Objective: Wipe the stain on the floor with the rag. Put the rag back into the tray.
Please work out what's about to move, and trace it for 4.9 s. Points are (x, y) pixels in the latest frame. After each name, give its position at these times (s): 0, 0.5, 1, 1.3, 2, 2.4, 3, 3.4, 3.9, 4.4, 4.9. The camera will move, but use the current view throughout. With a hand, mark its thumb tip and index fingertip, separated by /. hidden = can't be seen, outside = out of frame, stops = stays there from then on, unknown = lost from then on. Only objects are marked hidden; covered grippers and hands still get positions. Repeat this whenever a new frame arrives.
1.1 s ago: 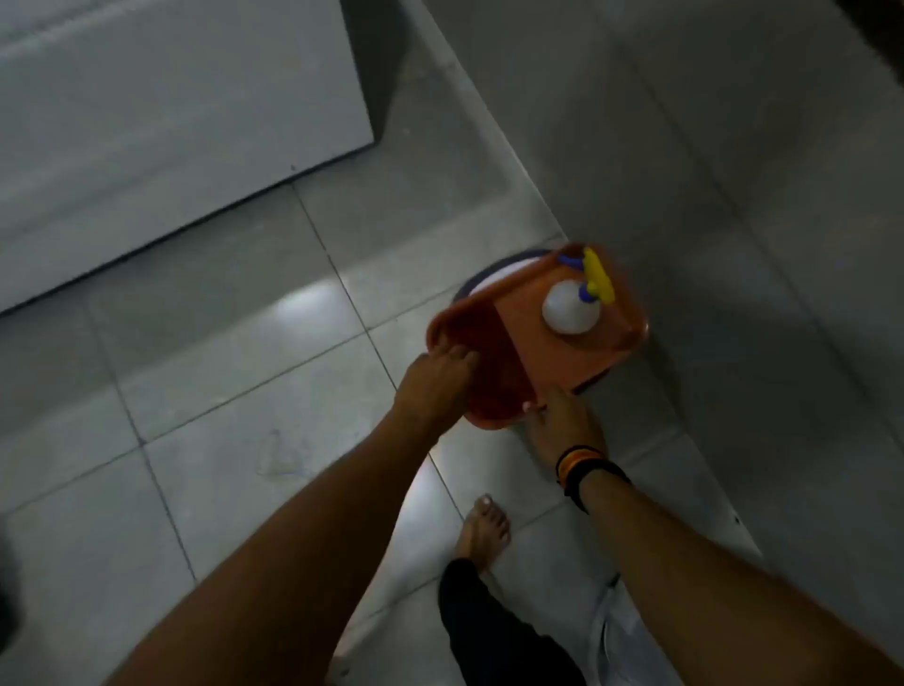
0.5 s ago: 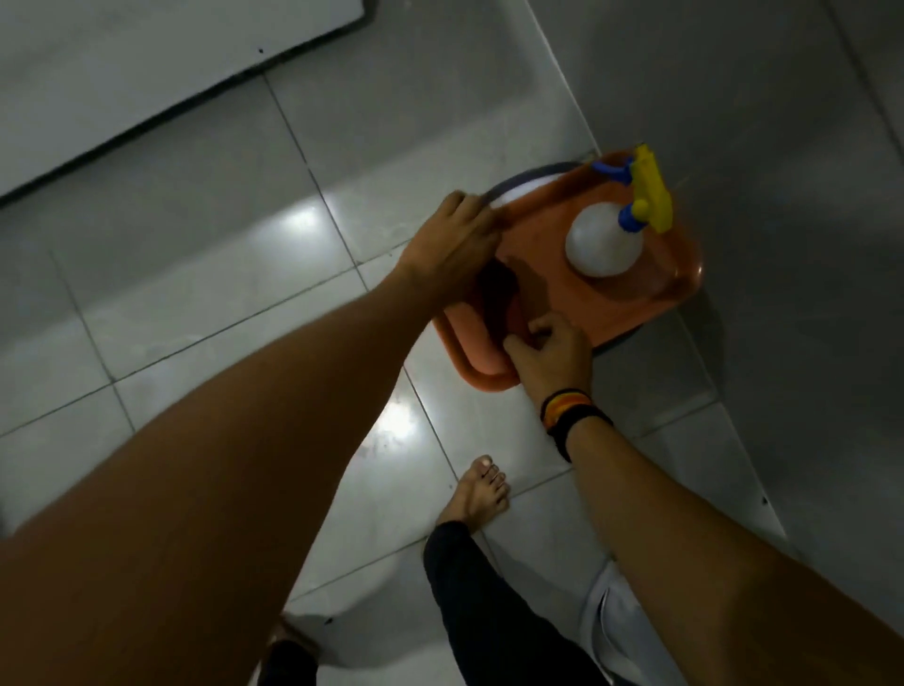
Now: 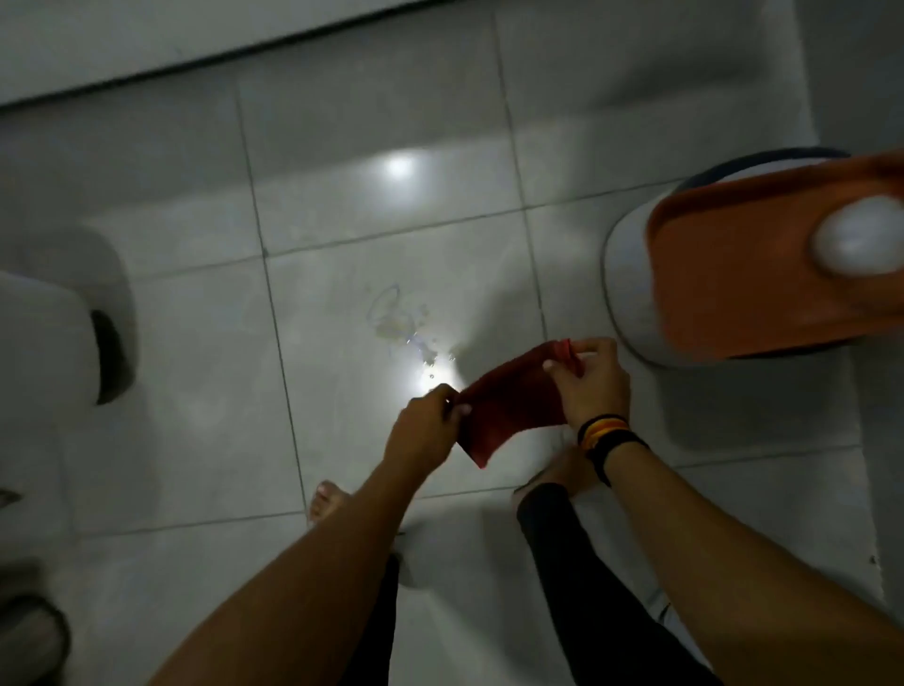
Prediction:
folded red rag: (511, 397) (464, 393) (398, 391) (465, 368) (417, 286) (426, 338) (415, 352) (405, 335) (423, 415) (444, 407) (706, 300)
left hand: (471, 404)/(460, 409) (430, 432)/(403, 403) (413, 441)/(363, 389) (396, 404)/(331, 365) (397, 406)/(333, 366) (398, 407)/(335, 366) (395, 405)/(329, 363) (397, 409)/(334, 366) (354, 426)/(327, 387) (412, 426)/(416, 407) (663, 249)/(649, 251)
right hand: (549, 361)/(572, 351) (460, 372)/(476, 346) (397, 413)/(391, 383) (450, 389)/(463, 353) (404, 309)/(414, 272) (422, 363)/(416, 323) (411, 378)/(406, 340) (401, 357)/(401, 321) (416, 380)/(416, 354) (451, 410)/(451, 403) (759, 318)/(765, 313)

